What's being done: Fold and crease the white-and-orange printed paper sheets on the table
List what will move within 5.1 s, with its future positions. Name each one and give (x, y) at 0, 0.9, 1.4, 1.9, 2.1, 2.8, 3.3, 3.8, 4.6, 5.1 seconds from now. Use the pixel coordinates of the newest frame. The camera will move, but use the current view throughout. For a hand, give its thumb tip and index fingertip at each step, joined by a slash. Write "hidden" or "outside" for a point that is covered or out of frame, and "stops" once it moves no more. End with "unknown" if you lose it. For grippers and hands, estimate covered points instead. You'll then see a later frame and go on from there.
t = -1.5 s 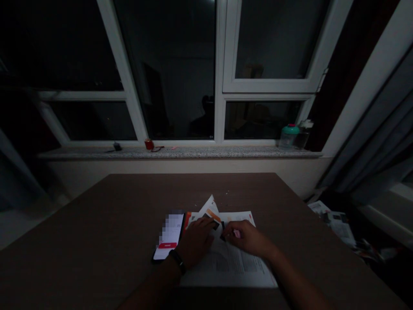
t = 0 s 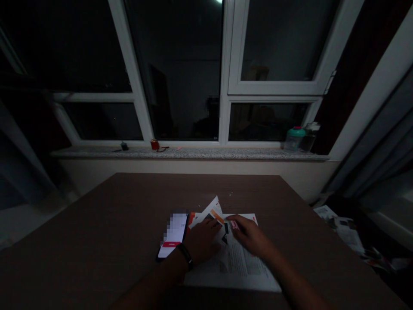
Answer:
white-and-orange printed paper sheet: (219, 245) (218, 240) (218, 241) (217, 240) (217, 239) (215, 237) (213, 234) stops
small pink craft knife: (234, 225) (228, 234) (229, 242) (230, 237) (229, 237) (230, 233) (229, 235) (229, 242) (229, 242) (229, 247)
left hand: (220, 248)/(224, 228) (220, 251)/(224, 230) (219, 249)/(224, 230) (222, 253)/(224, 227) (224, 250)/(225, 229) (225, 261)/(225, 228) (224, 260)/(226, 228) (224, 263)/(227, 230) stops
right hand: (237, 231)/(227, 221) (228, 239)/(228, 234) (229, 250)/(232, 246) (230, 244)/(231, 240) (230, 243)/(231, 239) (230, 238)/(231, 235) (230, 241)/(232, 238) (231, 248)/(233, 243) (230, 248)/(232, 244) (230, 256)/(234, 249)

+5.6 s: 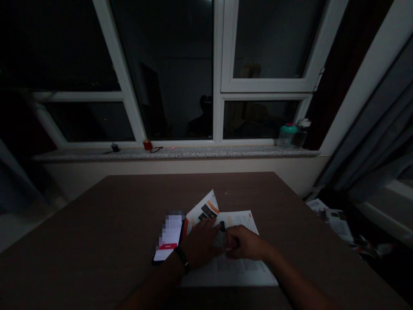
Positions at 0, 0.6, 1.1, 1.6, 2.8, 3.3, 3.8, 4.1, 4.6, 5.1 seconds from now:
white-and-orange printed paper sheet: (209, 231) (212, 234) (210, 232) (209, 232) (214, 239) (215, 240) (215, 245) (215, 248) (214, 254) (214, 258)
small pink craft knife: (228, 248) (227, 241) (226, 249) (228, 250) (223, 227) (223, 230) (224, 232) (225, 233) (226, 235) (227, 236)
left hand: (220, 252)/(222, 227) (222, 254)/(224, 233) (222, 251)/(223, 235) (223, 252)/(223, 234) (221, 252)/(224, 231) (221, 253)/(224, 230) (221, 249)/(225, 235) (221, 248)/(226, 239) (221, 244)/(220, 247) (220, 247)/(219, 248)
right hand: (230, 259)/(232, 250) (228, 248)/(230, 244) (228, 254)/(229, 250) (229, 256)/(228, 253) (227, 235)/(226, 238) (227, 235)/(227, 236) (228, 237)/(228, 237) stops

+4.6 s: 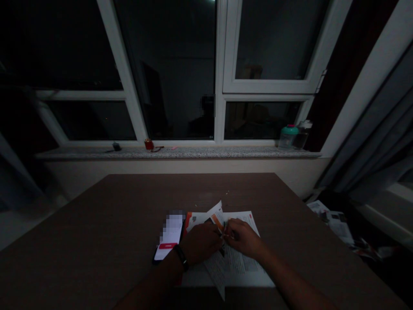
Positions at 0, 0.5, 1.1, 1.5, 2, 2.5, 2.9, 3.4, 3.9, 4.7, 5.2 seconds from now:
white-and-orange printed paper sheet: (214, 254) (214, 258) (215, 260) (215, 260) (215, 259) (215, 260) (214, 261) (213, 261) (212, 264) (212, 265) (207, 270)
small pink craft knife: (226, 235) (227, 236) (228, 236) (227, 237) (227, 238) (225, 235) (224, 232) (223, 229) (224, 227) (226, 224) (223, 227)
left hand: (221, 244)/(221, 247) (220, 247)/(219, 248) (220, 253)/(222, 242) (221, 255)/(223, 243) (221, 253)/(223, 241) (221, 254)/(222, 243) (221, 253)/(222, 244) (221, 255)/(225, 244) (219, 254)/(223, 251) (219, 258)/(224, 239) (220, 258)/(224, 251)
right hand: (230, 238)/(229, 238) (230, 238)/(229, 238) (229, 239)/(231, 240) (230, 239)/(231, 241) (229, 239)/(229, 241) (228, 238)/(228, 244) (227, 225)/(226, 230) (228, 231)/(226, 234) (228, 240)/(227, 246) (231, 228)/(230, 231) (229, 233)/(227, 236)

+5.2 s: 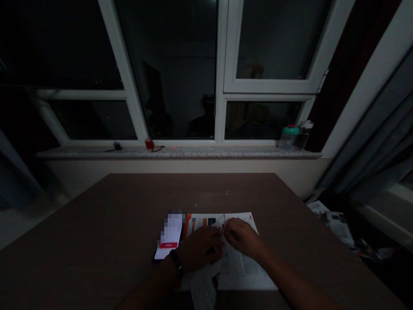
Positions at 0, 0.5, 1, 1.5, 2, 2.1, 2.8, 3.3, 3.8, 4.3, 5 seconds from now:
white-and-orange printed paper sheet: (206, 270) (205, 271) (204, 272) (201, 271) (197, 273) stops
small pink craft knife: (223, 227) (224, 228) (225, 227) (226, 227) (223, 228) (223, 228) (230, 220) (224, 228) (229, 221) (224, 227) (226, 223)
left hand: (220, 258)/(223, 251) (220, 258)/(222, 253) (220, 257)/(223, 251) (220, 258)/(226, 244) (219, 257)/(224, 249) (219, 258)/(223, 249) (218, 258)/(224, 247) (219, 259)/(225, 246) (220, 258)/(226, 243) (219, 259)/(226, 244) (219, 260)/(225, 247)
right hand: (229, 233)/(227, 235) (227, 236)/(228, 243) (230, 224)/(230, 229) (231, 228)/(229, 231) (228, 236)/(227, 239) (228, 235)/(227, 239) (234, 221)/(233, 225) (228, 234)/(228, 240) (233, 222)/(233, 226) (229, 234)/(229, 239) (231, 226)/(231, 233)

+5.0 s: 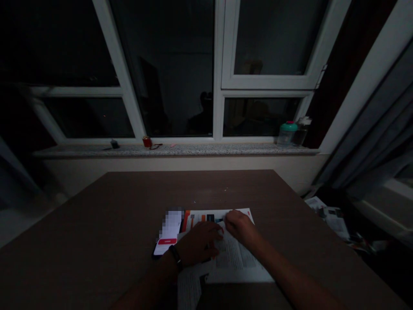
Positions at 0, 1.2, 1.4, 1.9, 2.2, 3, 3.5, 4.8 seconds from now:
white-and-orange printed paper sheet: (195, 268) (198, 266) (198, 265) (198, 265) (198, 266) (201, 265) (206, 263) (205, 263)
small pink craft knife: (224, 220) (223, 221) (223, 223) (223, 223) (221, 225) (220, 226) (220, 232) (220, 232)
left hand: (217, 255)/(223, 242) (217, 249)/(224, 233) (215, 248)/(224, 229) (216, 248)/(223, 231) (214, 247)/(224, 227) (216, 250)/(223, 227) (216, 253)/(222, 227) (217, 253)/(222, 227)
right hand: (230, 222)/(229, 228) (228, 225)/(228, 230) (226, 230)/(226, 236) (228, 223)/(227, 228) (227, 234)/(225, 239) (228, 232)/(227, 237) (227, 239)/(226, 243) (228, 241)/(225, 244)

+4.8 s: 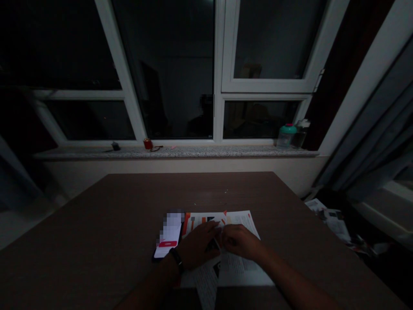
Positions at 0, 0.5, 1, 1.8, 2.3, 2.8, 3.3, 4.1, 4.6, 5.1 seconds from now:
white-and-orange printed paper sheet: (206, 265) (210, 262) (209, 259) (209, 260) (207, 260) (213, 255) (213, 255) (214, 244) (215, 242) (213, 241)
small pink craft knife: (221, 234) (226, 227) (223, 228) (221, 231) (224, 223) hidden hidden hidden hidden hidden
left hand: (218, 255)/(223, 229) (218, 255)/(223, 231) (217, 248)/(222, 238) (216, 248)/(218, 245) (215, 248)/(219, 239) (216, 248)/(221, 235) (215, 248)/(221, 236) (216, 250)/(221, 229) (212, 242)/(220, 226) (216, 252)/(220, 227)
right hand: (228, 243)/(226, 246) (229, 230)/(229, 230) (228, 232)/(226, 235) (228, 238)/(227, 242) (229, 228)/(227, 233) (227, 231)/(226, 236) (227, 248)/(225, 251) (227, 241)/(227, 246) (227, 235)/(226, 239) (228, 249)/(228, 252)

